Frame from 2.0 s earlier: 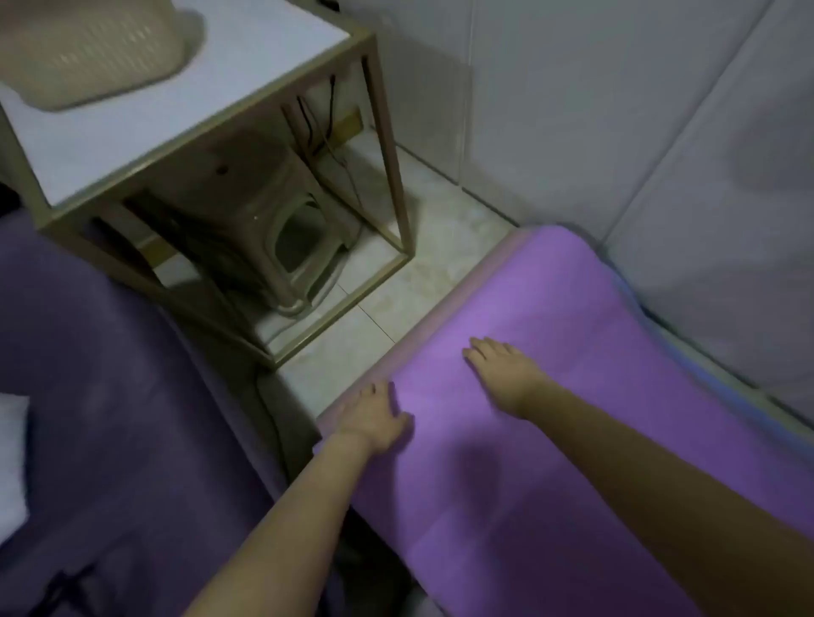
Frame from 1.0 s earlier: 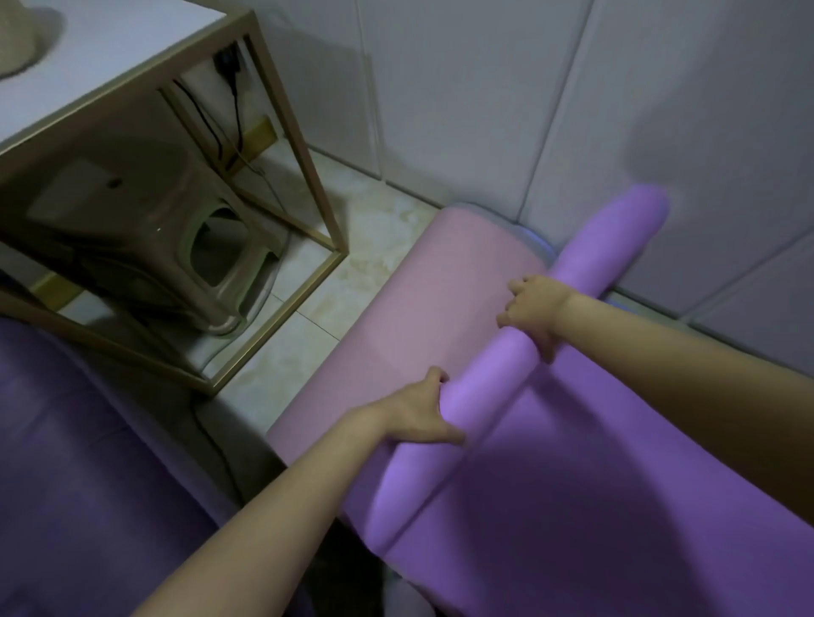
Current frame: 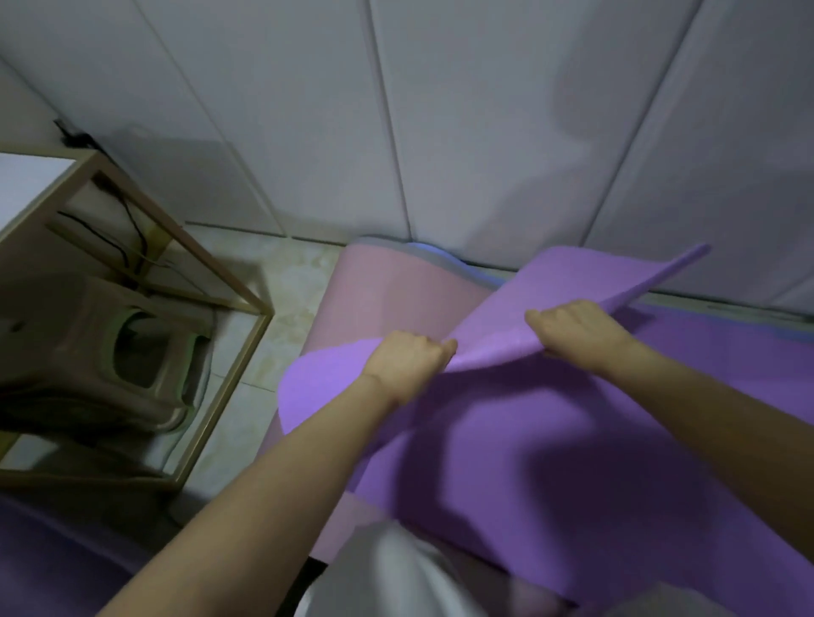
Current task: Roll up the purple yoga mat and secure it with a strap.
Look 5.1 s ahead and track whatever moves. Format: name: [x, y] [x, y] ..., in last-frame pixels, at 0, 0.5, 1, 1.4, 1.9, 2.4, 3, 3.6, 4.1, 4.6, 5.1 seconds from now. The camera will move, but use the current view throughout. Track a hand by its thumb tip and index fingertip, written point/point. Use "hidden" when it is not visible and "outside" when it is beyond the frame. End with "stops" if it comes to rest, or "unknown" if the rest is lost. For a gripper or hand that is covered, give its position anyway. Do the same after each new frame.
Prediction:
purple yoga mat: [541, 407] [575, 549] outside outside outside outside outside outside outside outside outside
left hand: [417, 364]/[430, 359] [432, 457]/[428, 401] [544, 504]/[554, 483] [492, 616]/[489, 526] [530, 574]/[534, 497] [550, 605]/[548, 555] [491, 524]/[520, 503] [550, 581]/[570, 550] [505, 508]/[530, 484] outside/[572, 577] [499, 590]/[536, 579]
right hand: [567, 387]/[548, 344] [558, 495]/[550, 470] [620, 534]/[669, 526] [597, 595]/[612, 538] outside/[642, 568] outside/[706, 571] [616, 539]/[628, 511] [603, 594]/[615, 538] [578, 589]/[606, 534] outside/[592, 560] [624, 611]/[614, 581]

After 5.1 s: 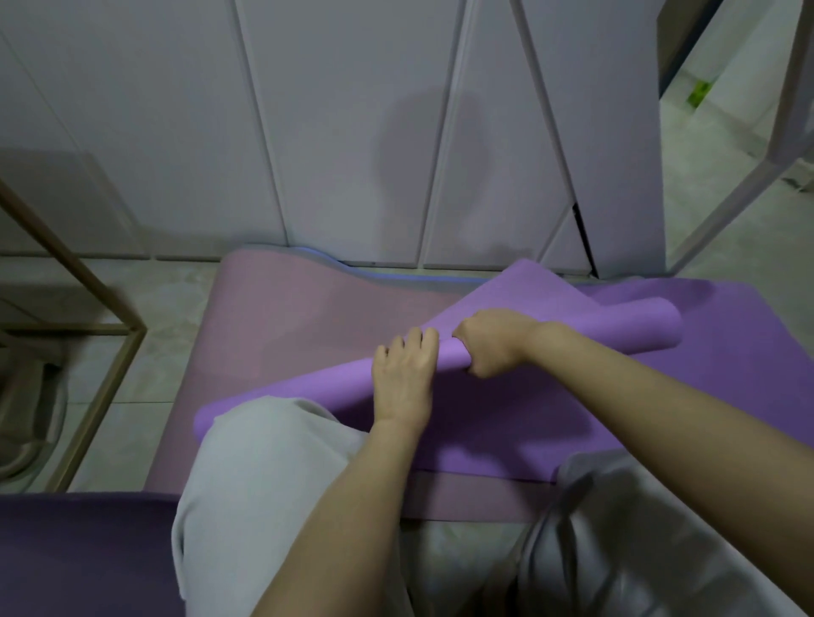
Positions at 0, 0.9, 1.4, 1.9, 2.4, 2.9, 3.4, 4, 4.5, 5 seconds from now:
purple yoga mat: [541, 375] [576, 340] [589, 341] [583, 338] [595, 340] [609, 362] [610, 361] [635, 373] [650, 398] [652, 397]
left hand: [406, 389]/[424, 358] [442, 389]/[452, 361] [459, 397]/[464, 360] [442, 397]/[452, 363] [464, 401]/[463, 367] [464, 410]/[470, 367] [458, 391]/[456, 356] [486, 478]/[484, 405] [496, 459]/[497, 406] [495, 462]/[495, 403]
right hand: [470, 360]/[464, 353] [492, 382]/[484, 357] [518, 402]/[502, 356] [495, 386]/[489, 351] [510, 388]/[495, 345] [512, 398]/[502, 356] [512, 378]/[497, 341] [527, 444]/[524, 402] [551, 451]/[540, 398] [540, 457]/[537, 411]

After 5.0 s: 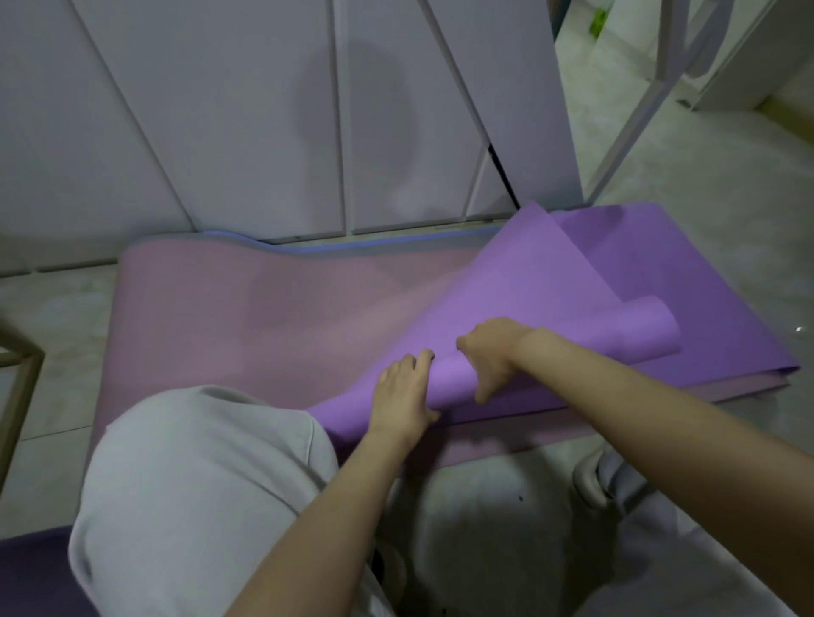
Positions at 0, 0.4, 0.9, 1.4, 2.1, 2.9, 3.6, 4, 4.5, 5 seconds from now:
purple yoga mat: [566, 318] [565, 315] [589, 312] [593, 308] [575, 318] [453, 260] [524, 311] [520, 317] [526, 325] [534, 322]
left hand: [435, 410]/[427, 354] [438, 395]/[427, 352] [462, 420]/[452, 359] [452, 445]/[446, 376] [453, 410]/[434, 349] [351, 240]/[373, 225] [364, 371]/[381, 310] [386, 419]/[400, 354] [419, 416]/[424, 368] [421, 450]/[424, 382]
right hand: [472, 396]/[466, 354] [482, 390]/[466, 341] [507, 401]/[503, 365] [500, 416]/[509, 383] [501, 359]/[479, 334] [459, 342]/[474, 276] [445, 355]/[440, 300] [439, 404]/[443, 360] [466, 413]/[452, 362] [467, 424]/[460, 378]

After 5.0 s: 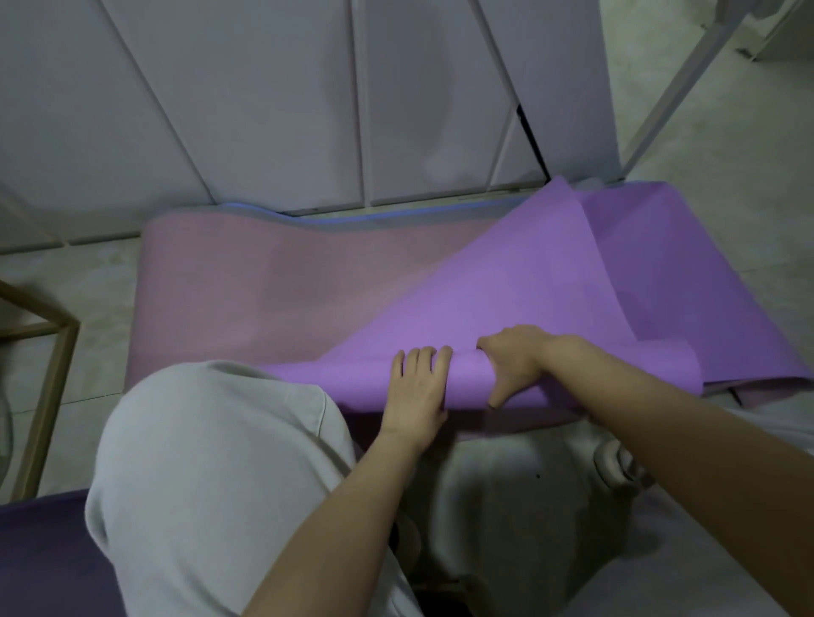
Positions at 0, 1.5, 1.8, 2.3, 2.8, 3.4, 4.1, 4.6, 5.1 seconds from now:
purple yoga mat: [560, 299] [575, 304] [578, 308] [586, 313] [586, 308] [591, 316] [608, 320] [629, 320] [619, 312]
left hand: [436, 427]/[441, 359] [436, 400]/[446, 348] [437, 413]/[451, 353] [452, 436]/[458, 367] [447, 404]/[462, 349] [452, 438]/[462, 369] [481, 406]/[491, 356] [475, 454]/[473, 376] [486, 399]/[491, 343]
right hand: [484, 403]/[479, 355] [498, 407]/[485, 344] [518, 427]/[498, 370] [516, 420]/[513, 366] [529, 431]/[513, 373] [513, 414]/[514, 362] [540, 414]/[522, 358] [530, 409]/[528, 350] [553, 397]/[538, 346]

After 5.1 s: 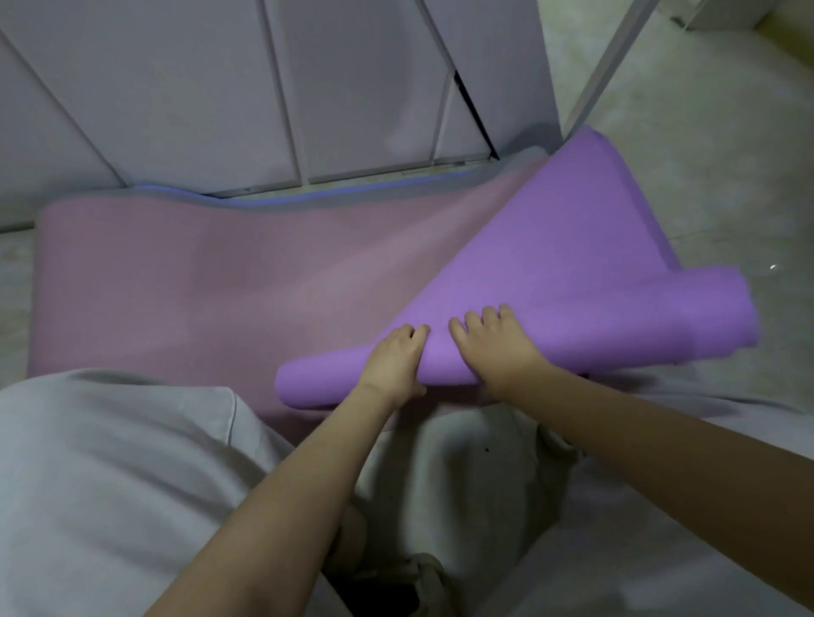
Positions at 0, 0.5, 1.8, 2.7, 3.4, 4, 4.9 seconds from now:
purple yoga mat: [547, 286] [512, 275] [504, 298] [522, 312] [537, 304] [545, 294] [574, 290]
left hand: [421, 383]/[425, 325] [385, 320]/[402, 283] [379, 392]/[392, 337] [397, 445]/[409, 374] [413, 399]/[427, 335] [425, 398]/[429, 331] [460, 396]/[449, 322]
right hand: [485, 377]/[470, 326] [457, 389]/[458, 315] [436, 399]/[427, 344] [446, 426]/[458, 379] [470, 402]/[460, 340] [466, 400]/[478, 341] [500, 386]/[506, 320]

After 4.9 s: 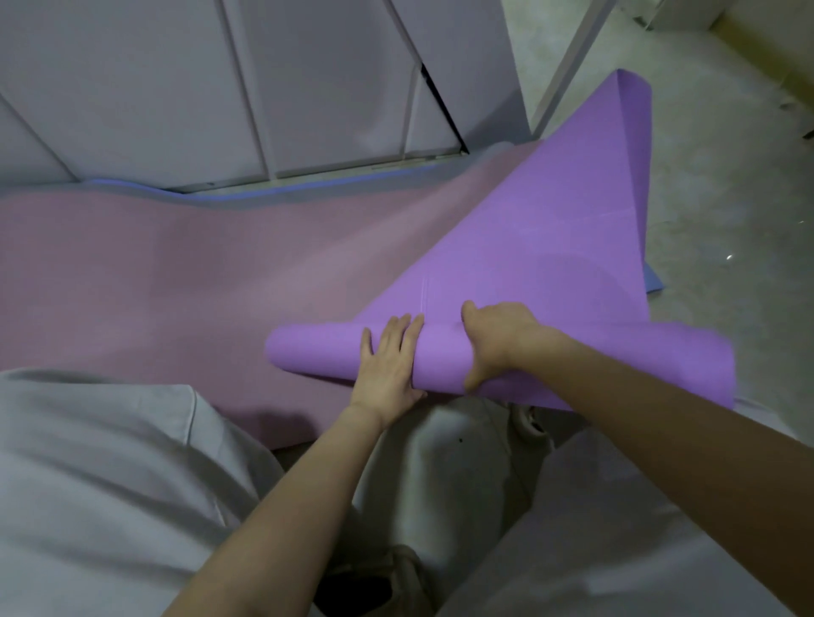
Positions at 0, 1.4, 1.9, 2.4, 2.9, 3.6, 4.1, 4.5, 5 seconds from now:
purple yoga mat: [534, 280] [527, 308] [539, 310] [489, 302] [508, 324] [456, 371] [464, 365] [473, 377] [478, 372]
left hand: [428, 387]/[415, 314] [421, 391]/[423, 326] [427, 376]/[433, 331] [407, 359]/[428, 315] [403, 385]/[410, 329] [427, 443]/[416, 365] [437, 399]/[435, 331] [456, 424]/[437, 348] [448, 405]/[447, 338]
right hand: [465, 376]/[470, 311] [471, 387]/[481, 339] [492, 383]/[483, 327] [476, 394]/[476, 336] [473, 360]/[476, 355] [475, 387]/[460, 328] [503, 338]/[489, 341] [507, 392]/[489, 338] [523, 374]/[506, 348]

